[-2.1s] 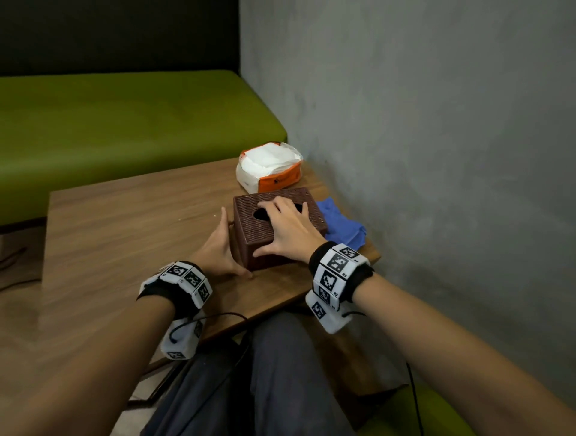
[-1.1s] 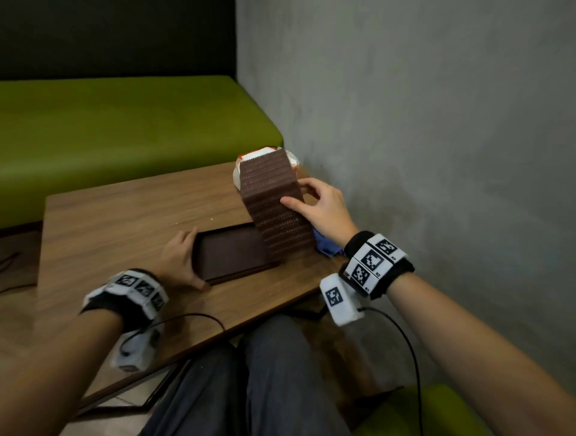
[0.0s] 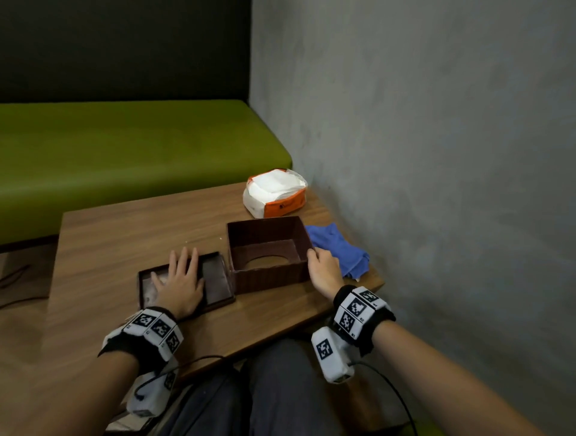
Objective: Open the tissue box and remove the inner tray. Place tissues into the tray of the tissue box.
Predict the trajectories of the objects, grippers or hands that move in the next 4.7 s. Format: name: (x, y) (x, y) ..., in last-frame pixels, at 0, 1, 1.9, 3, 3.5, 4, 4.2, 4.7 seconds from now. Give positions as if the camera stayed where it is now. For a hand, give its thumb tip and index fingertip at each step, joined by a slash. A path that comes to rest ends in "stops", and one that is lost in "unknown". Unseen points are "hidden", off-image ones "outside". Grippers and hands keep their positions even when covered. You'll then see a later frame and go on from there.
brown woven tissue box cover: (268, 253) (264, 272) stops
flat dark brown base tray: (186, 286) (179, 299) stops
stack of white tissues: (275, 185) (279, 176) (275, 181) (278, 177) (284, 178) (292, 161) (295, 146) (269, 233)
left hand: (202, 277)/(196, 251) (270, 201)/(256, 185) (273, 200)/(255, 184) (268, 214)/(260, 182) (265, 216)/(263, 186) (262, 210)/(256, 166) (254, 172)/(262, 169) (253, 223)/(259, 220)
right hand: (310, 247)/(304, 256) (292, 179)/(302, 179) (273, 188)/(287, 188) (279, 182)/(293, 169) (281, 187)/(296, 170) (294, 165)/(299, 153) (305, 151)/(309, 140) (286, 212)/(295, 208)

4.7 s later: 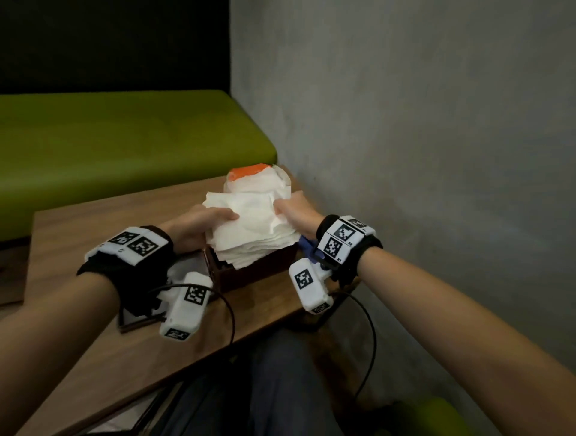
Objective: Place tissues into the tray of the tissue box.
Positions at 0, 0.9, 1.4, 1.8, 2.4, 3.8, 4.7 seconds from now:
stack of white tissues: (252, 227) (251, 243) (248, 242) (258, 245) (254, 250) stops
left hand: (237, 217)/(243, 214) (240, 247)/(230, 237) (242, 252)/(248, 230) (243, 262)/(244, 242) (244, 258)/(250, 233) (239, 240)/(244, 236) (237, 268)/(240, 252)
right hand: (270, 205)/(280, 200) (267, 232)/(268, 231) (264, 252)/(251, 241) (262, 218)/(258, 211) (238, 217)/(239, 216) (260, 230)/(262, 232) (270, 257)/(264, 248)

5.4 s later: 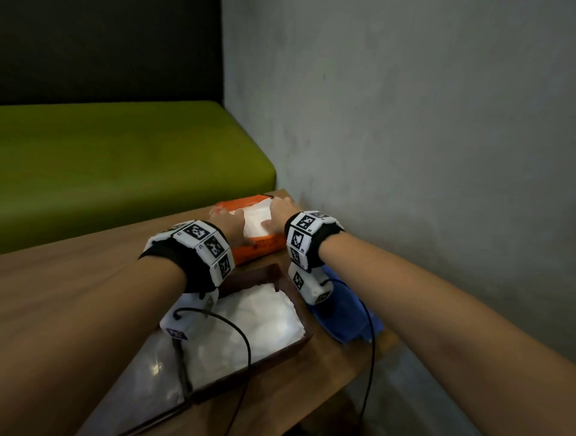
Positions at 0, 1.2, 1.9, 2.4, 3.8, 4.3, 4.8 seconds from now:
stack of white tissues: (256, 218) (257, 218) (251, 205) (232, 226) (232, 335) (241, 337) (237, 340)
orange and clear tissue wrapper: (254, 232) (252, 240) (251, 240) hidden (244, 240) stops
left hand: (256, 243)/(235, 215) (246, 240)/(230, 220) (245, 255)/(217, 214) (142, 189)/(214, 204) (233, 355)/(209, 302) (244, 340)/(232, 289) (235, 342)/(204, 300)
right hand: (261, 226)/(276, 213) (251, 235)/(273, 218) (261, 210)/(270, 186) (252, 223)/(267, 188) (258, 330)/(251, 287) (272, 309)/(258, 297) (281, 318)/(264, 316)

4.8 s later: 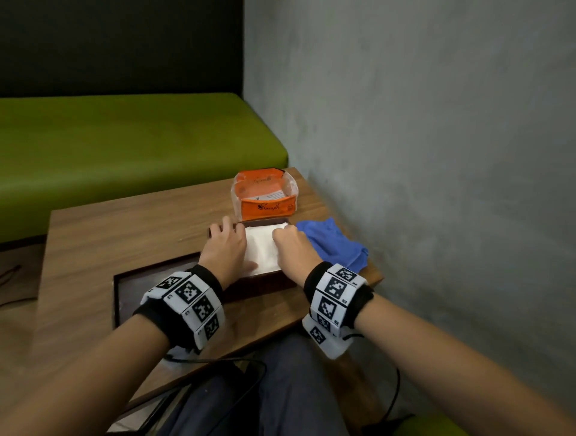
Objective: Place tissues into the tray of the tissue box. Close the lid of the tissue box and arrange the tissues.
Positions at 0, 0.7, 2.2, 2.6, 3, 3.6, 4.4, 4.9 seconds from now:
brown woven tissue box cover: (258, 265) (258, 265) (258, 265) (258, 265) (258, 265) (258, 265) (258, 275) (262, 224)
flat dark brown base tray: (144, 288) (144, 288) (209, 265) (269, 241) (262, 246) (254, 247) (254, 246) (264, 250)
stack of white tissues: (261, 247) (255, 246) (282, 230) hidden hidden hidden hidden hidden
left hand: (257, 262)/(235, 234) (262, 256)/(242, 235) (212, 179)/(203, 173) (255, 216)/(244, 207) (236, 221)/(229, 212) (220, 220)/(217, 222) (219, 221)/(207, 222) (211, 193)/(206, 203)
right hand: (290, 244)/(278, 244) (253, 254)/(255, 227) (205, 241)/(205, 227) (279, 203)/(287, 204) (271, 224)/(293, 216) (269, 217)/(290, 222) (272, 216)/(291, 206) (306, 190)/(312, 205)

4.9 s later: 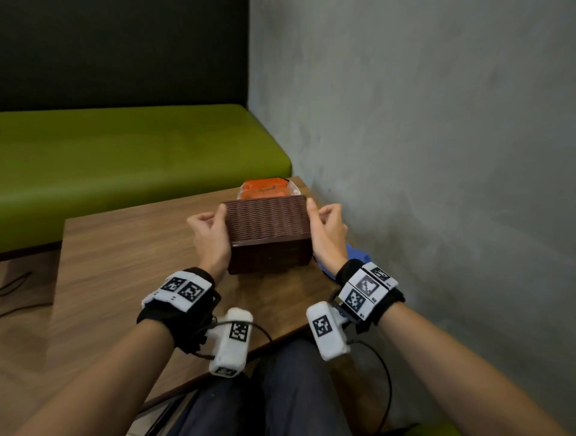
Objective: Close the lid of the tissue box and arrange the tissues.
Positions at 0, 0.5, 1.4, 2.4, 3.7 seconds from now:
brown woven tissue box cover: (268, 232) (269, 250) (273, 258) stops
left hand: (220, 203)/(214, 212) (258, 265)/(237, 254) (268, 230)/(265, 228) (261, 240)/(260, 237) (259, 226)/(258, 225)
right hand: (311, 199)/(316, 214) (290, 279)/(300, 262) (278, 237)/(278, 237) (269, 234)/(271, 235) (279, 236)/(285, 231)

